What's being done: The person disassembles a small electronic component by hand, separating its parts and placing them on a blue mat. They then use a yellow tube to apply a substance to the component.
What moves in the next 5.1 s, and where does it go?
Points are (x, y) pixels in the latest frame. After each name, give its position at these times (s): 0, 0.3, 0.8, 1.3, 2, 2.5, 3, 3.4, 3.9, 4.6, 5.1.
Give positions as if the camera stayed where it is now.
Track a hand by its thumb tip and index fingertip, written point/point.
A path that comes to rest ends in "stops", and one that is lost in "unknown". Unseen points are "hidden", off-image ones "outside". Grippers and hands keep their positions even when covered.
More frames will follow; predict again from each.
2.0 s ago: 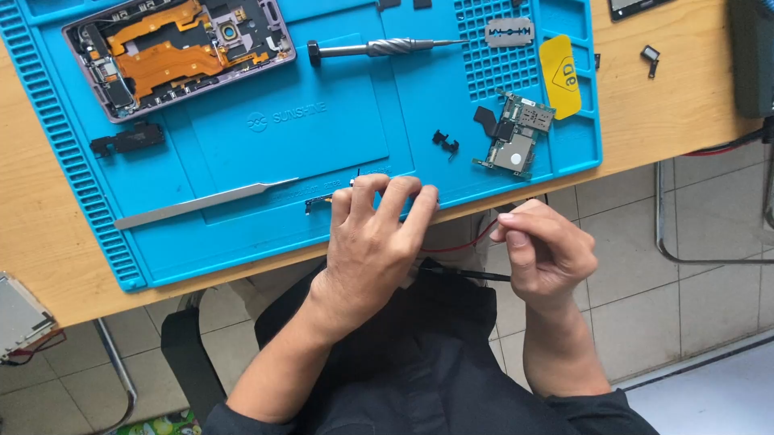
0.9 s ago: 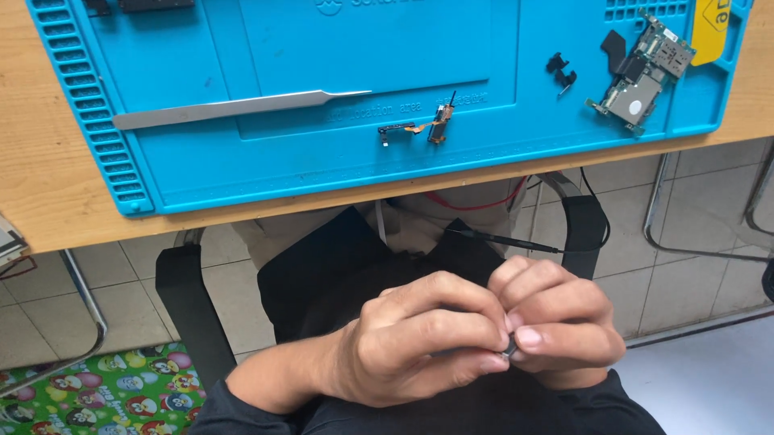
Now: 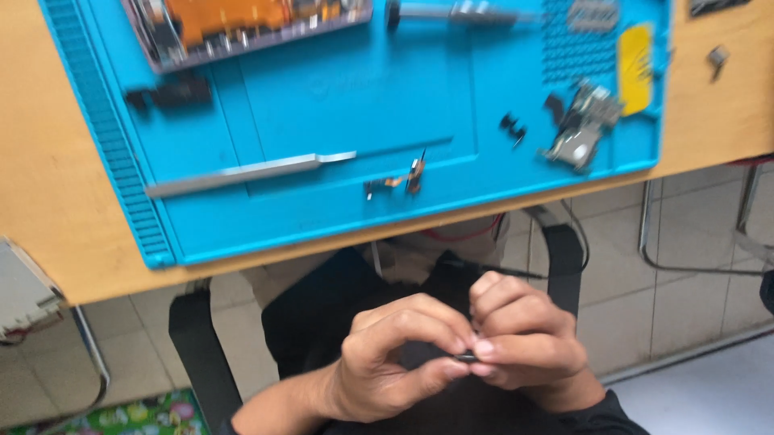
small metal and black electronic component: (466, 358) (363, 250) (362, 229) (368, 226) (428, 317) (451, 346) (446, 350) (445, 339) (439, 346) (448, 352) (445, 344)
scalpel blade: hidden hidden outside outside (582, 282) (494, 378) (472, 377) (467, 372) (464, 348) (474, 351) (469, 332)
left hand: (466, 369)/(460, 348) (360, 257)/(354, 247) (361, 237)/(357, 223) (368, 234)/(363, 218) (435, 327)/(425, 300) (450, 351)/(444, 329) (443, 360)/(437, 335) (442, 349)/(434, 333) (441, 338)/(435, 323) (453, 347)/(444, 327) (441, 342)/(442, 323)
right hand: (470, 366)/(476, 348) (621, 137)/(619, 129) outside outside (570, 334)/(596, 310) (519, 395)/(537, 388) (510, 394)/(511, 392) (486, 378)/(498, 389) (497, 359)/(499, 339) (496, 354)/(512, 341) (500, 334)/(486, 319)

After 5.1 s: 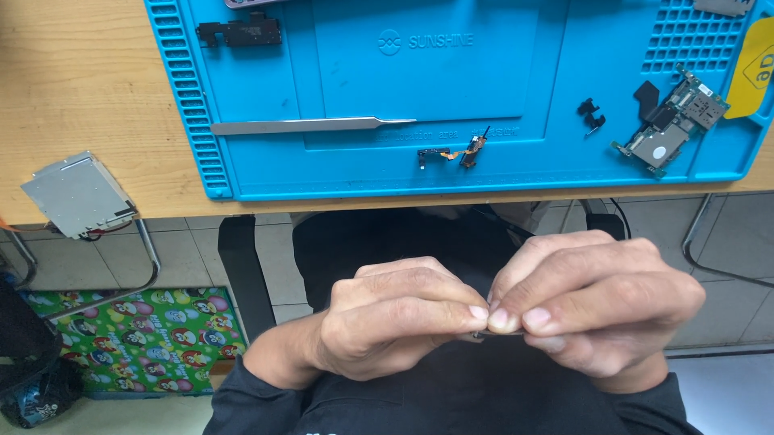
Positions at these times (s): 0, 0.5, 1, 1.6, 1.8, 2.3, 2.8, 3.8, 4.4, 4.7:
small metal and black electronic component: (478, 335) (473, 320) (481, 322) (483, 313) (482, 318) (486, 321) hidden hidden (565, 333) (551, 343)
scalpel blade: (505, 334) (501, 320) (511, 316) (508, 315) (507, 318) (515, 322) hidden hidden (532, 168) (532, 168)
left hand: (474, 331)/(480, 317) (464, 314)/(468, 304) (467, 319)/(477, 306) (485, 323)/(473, 298) (487, 331)/(473, 303) (489, 337)/(478, 304) (496, 294)/(499, 260) (544, 216)/(549, 201) (550, 312)/(559, 301) (551, 349)/(546, 345)
right hand: (532, 338)/(523, 322) (524, 327)/(519, 310) (526, 316)/(519, 305) (533, 322)/(533, 308) (534, 320)/(534, 309) (542, 325)/(547, 313) (549, 204)/(563, 202) (576, 162)/(571, 149) (569, 334)/(562, 300) (562, 352)/(554, 328)

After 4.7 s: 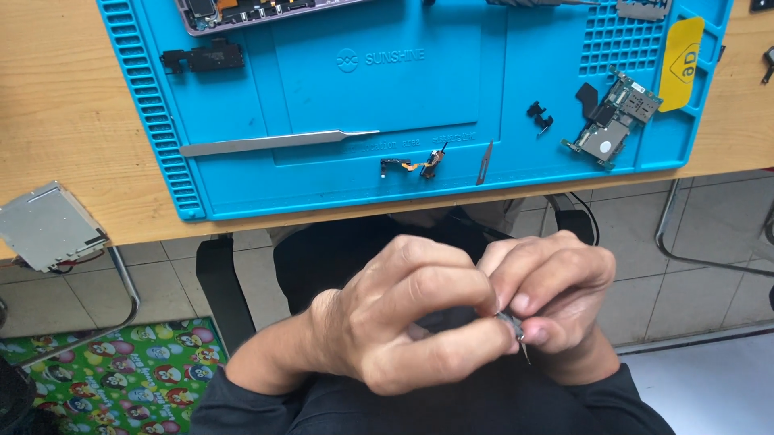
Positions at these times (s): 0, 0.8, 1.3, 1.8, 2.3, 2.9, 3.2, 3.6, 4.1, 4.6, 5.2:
small metal and black electronic component: (512, 325) hidden hidden (506, 359) (504, 365) (503, 381) (506, 380) (502, 386) (504, 381) (514, 376) (512, 359)
left hand: (508, 329)/(504, 326) (495, 370)/(493, 352) (488, 385)/(484, 372) (473, 394)/(483, 382) (481, 380)/(494, 370) (479, 395)/(495, 389) (496, 372)/(502, 379) (490, 363)/(500, 374) (501, 378)/(488, 376) (480, 386)/(496, 379) (472, 372)/(498, 355)
right hand: (525, 333)/(518, 313) (505, 369)/(491, 352) (496, 387)/(489, 364) (529, 369)/(509, 356) (520, 386)/(506, 361) (521, 408)/(510, 382) (522, 409)/(516, 381) (518, 422)/(514, 388) (509, 412)/(510, 385) (536, 393)/(524, 373) (529, 360)/(516, 346)

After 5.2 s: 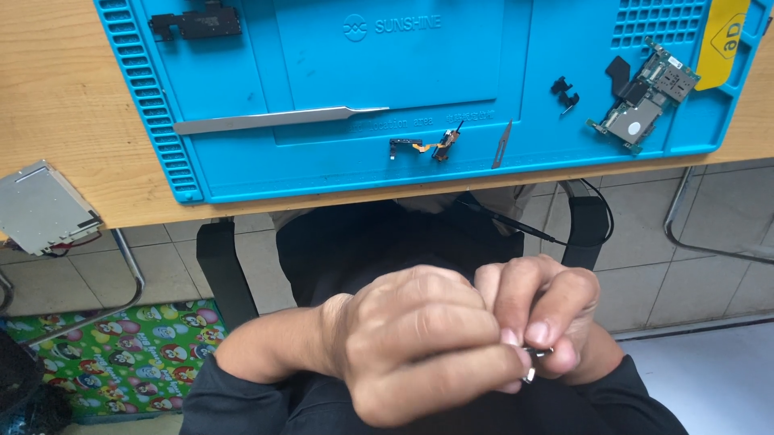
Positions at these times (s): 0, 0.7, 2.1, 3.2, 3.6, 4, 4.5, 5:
small metal and black electronic component: (536, 358) (489, 329) (539, 248) (440, 249) (418, 245) (358, 225) (419, 271) (422, 304)
small black rectangular speaker module: hidden hidden (389, 159) (343, 150) stops
left hand: (493, 372)/(521, 353) (473, 332)/(500, 301) (390, 154)/(384, 142) (429, 265)/(432, 234) (417, 247)/(427, 239) (355, 228)/(361, 213) (415, 276)/(414, 251) (415, 309)/(420, 282)
right hand: (554, 359)/(538, 342) (492, 347)/(497, 314) (520, 251)/(547, 224) (444, 259)/(475, 220) (461, 237)/(470, 214) (469, 183)/(480, 183) (507, 143)/(532, 91) (502, 146)/(514, 117)

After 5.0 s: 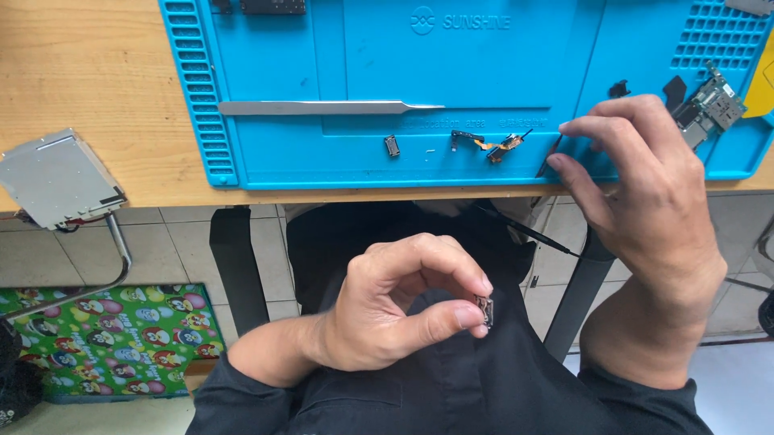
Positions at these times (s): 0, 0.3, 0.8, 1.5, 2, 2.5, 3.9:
small metal and black electronic component: (485, 312) (487, 314) (496, 303) (506, 311) (508, 303) (496, 281) (500, 276)
scalpel blade: (550, 155) (538, 202) (513, 307) (520, 312) hidden hidden hidden
left hand: (477, 316)/(482, 289) (481, 320)/(484, 290) (492, 316)/(485, 289) (502, 325)/(496, 295) (501, 316)/(500, 291) (493, 303)/(491, 271) (497, 295)/(491, 265)
right hand: (551, 156)/(569, 127) (532, 205)/(540, 212) (512, 321)/(528, 302) (521, 331)/(538, 308) (509, 310)/(524, 298) (509, 269)/(515, 270) (499, 276)/(513, 273)

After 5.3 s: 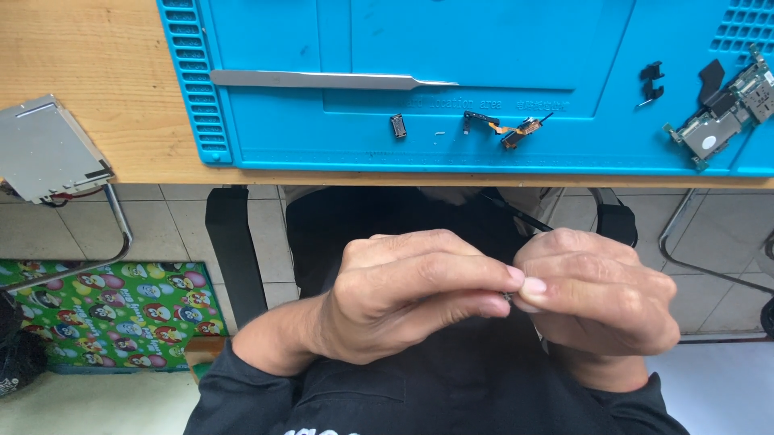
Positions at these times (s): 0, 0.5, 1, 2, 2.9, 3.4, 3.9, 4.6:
small metal and black electronic component: (509, 296) (509, 292) (518, 309) (541, 313) hidden hidden (537, 300) (528, 316)
scalpel blade: hidden (599, 159) (594, 107) stops
left hand: (503, 314)/(517, 280) (507, 312)/(499, 276) (510, 328)/(500, 292) (502, 341)/(538, 315) (529, 314)/(552, 286) (524, 311)/(536, 283) (520, 315)/(537, 287) (523, 303)/(525, 289)
right hand: (513, 293)/(526, 279) (594, 154)/(612, 154) (563, 282)/(543, 232) (531, 312)/(516, 290) (553, 308)/(534, 294) (535, 309)/(535, 285) (537, 307)/(543, 286) (526, 314)/(532, 290)

